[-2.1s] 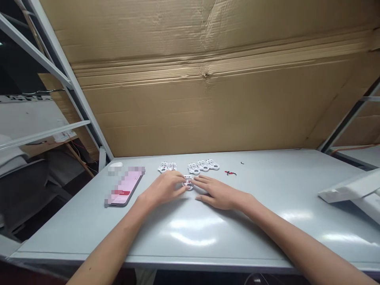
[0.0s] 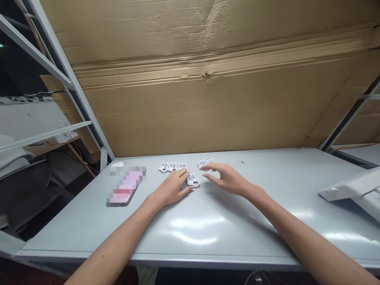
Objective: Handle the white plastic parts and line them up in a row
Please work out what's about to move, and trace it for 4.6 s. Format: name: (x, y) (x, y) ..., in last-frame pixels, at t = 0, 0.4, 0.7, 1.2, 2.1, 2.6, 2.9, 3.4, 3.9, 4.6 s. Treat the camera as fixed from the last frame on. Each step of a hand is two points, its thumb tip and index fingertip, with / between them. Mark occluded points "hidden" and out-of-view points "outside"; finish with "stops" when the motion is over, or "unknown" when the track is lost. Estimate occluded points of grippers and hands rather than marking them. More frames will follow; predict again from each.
short red wire: hidden hidden hidden (226, 170) (202, 170) (201, 170) (200, 170) (200, 171) (197, 177) hidden
right hand: (206, 175)/(199, 172) (227, 171)/(226, 171) (230, 171)/(228, 175) (228, 168)/(225, 171) (202, 171)/(198, 169) (202, 171)/(201, 173) (201, 172)/(199, 172) (200, 172)/(202, 178) (199, 178)/(196, 180) (200, 180)/(195, 184)

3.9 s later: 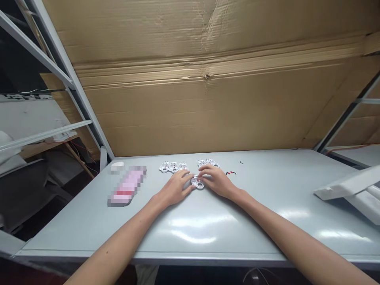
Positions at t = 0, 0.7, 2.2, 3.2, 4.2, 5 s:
white plastic ring part: (197, 182) (197, 182) (195, 173) (193, 168) stops
white plastic ring part: (202, 162) (202, 162) (202, 162) (202, 162) (204, 173) (196, 184)
left hand: (196, 186)/(197, 176) (196, 186)/(197, 178) (198, 193)/(198, 182) (198, 188)/(197, 174) (195, 187)/(192, 188) (192, 181)/(194, 176)
right hand: (200, 178)/(197, 180) (201, 180)/(196, 184) (206, 188)/(205, 187) (203, 184)/(201, 177) (205, 180)/(201, 176) (218, 171)/(216, 172)

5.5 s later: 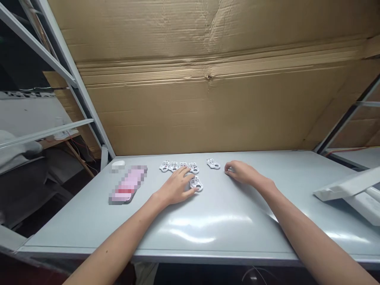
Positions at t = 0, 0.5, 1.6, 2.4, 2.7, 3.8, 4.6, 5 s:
white plastic ring part: (197, 184) (196, 184) (197, 184) (197, 184) (197, 184) (196, 184) (200, 182) (203, 170)
short red wire: (227, 169) (212, 167) (205, 166) (203, 169) (205, 169) (197, 181) hidden hidden
right hand: (230, 173)/(227, 175) (212, 166)/(212, 170) (206, 164)/(203, 169) (205, 168)/(202, 167) (205, 170)/(202, 171) (201, 183)/(194, 185) (204, 188)/(203, 187) (208, 175)/(205, 174)

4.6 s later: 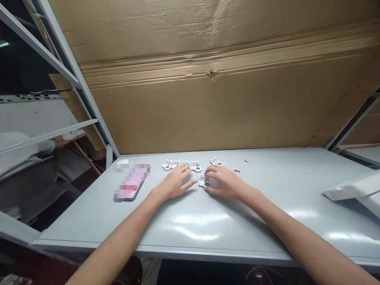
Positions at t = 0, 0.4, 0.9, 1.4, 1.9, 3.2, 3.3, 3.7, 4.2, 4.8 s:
white plastic ring part: (202, 180) (206, 168) (206, 165) stops
white plastic ring part: (216, 161) (216, 161) (216, 161) (215, 162) (221, 166) (204, 183) stops
short red wire: (237, 171) (237, 171) (237, 171) hidden hidden (238, 169) (235, 168) (209, 164) (205, 166) (206, 167)
right hand: (206, 186)/(206, 185) (211, 173)/(208, 172) (206, 180)/(205, 178) (215, 171)/(211, 167) (219, 169)/(216, 162) (239, 173)/(237, 174) (238, 173)/(236, 174) (210, 165)/(207, 165) (208, 167)/(205, 163) (209, 169)/(205, 166)

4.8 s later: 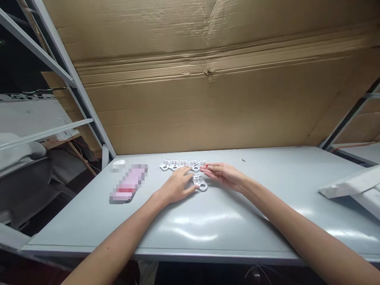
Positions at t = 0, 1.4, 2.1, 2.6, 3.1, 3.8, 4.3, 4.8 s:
white plastic ring part: (200, 183) (198, 180) (198, 181) (201, 180) (218, 165) (212, 163) stops
short red wire: (204, 167) (199, 176) hidden hidden hidden hidden hidden hidden
left hand: (198, 187)/(197, 180) (195, 186)/(196, 178) (195, 186)/(196, 178) (195, 189)/(198, 177) (187, 176)/(183, 166) (185, 176)/(176, 165) (179, 168)/(172, 162) (175, 169)/(170, 166)
right hand: (206, 169)/(203, 166) (200, 177)/(197, 179) (202, 182)/(194, 181) (200, 186)/(194, 180) (215, 171)/(213, 164) (210, 170)/(208, 166) (204, 180)/(203, 173) (203, 180)/(204, 173)

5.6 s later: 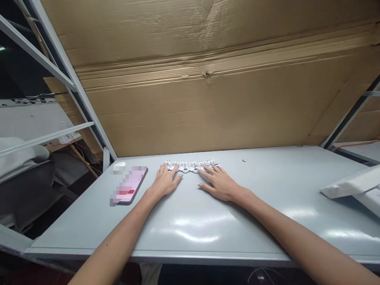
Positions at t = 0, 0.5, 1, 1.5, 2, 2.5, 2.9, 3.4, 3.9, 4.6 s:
white plastic ring part: (211, 162) (214, 162) (216, 162) (217, 162) stops
right hand: (198, 185)/(197, 171) (201, 184)/(200, 171) (206, 182)/(205, 170) (204, 182)/(204, 169) (201, 183)/(201, 169) (201, 184)/(201, 169) (201, 188)/(197, 179) (199, 193)/(197, 179) stops

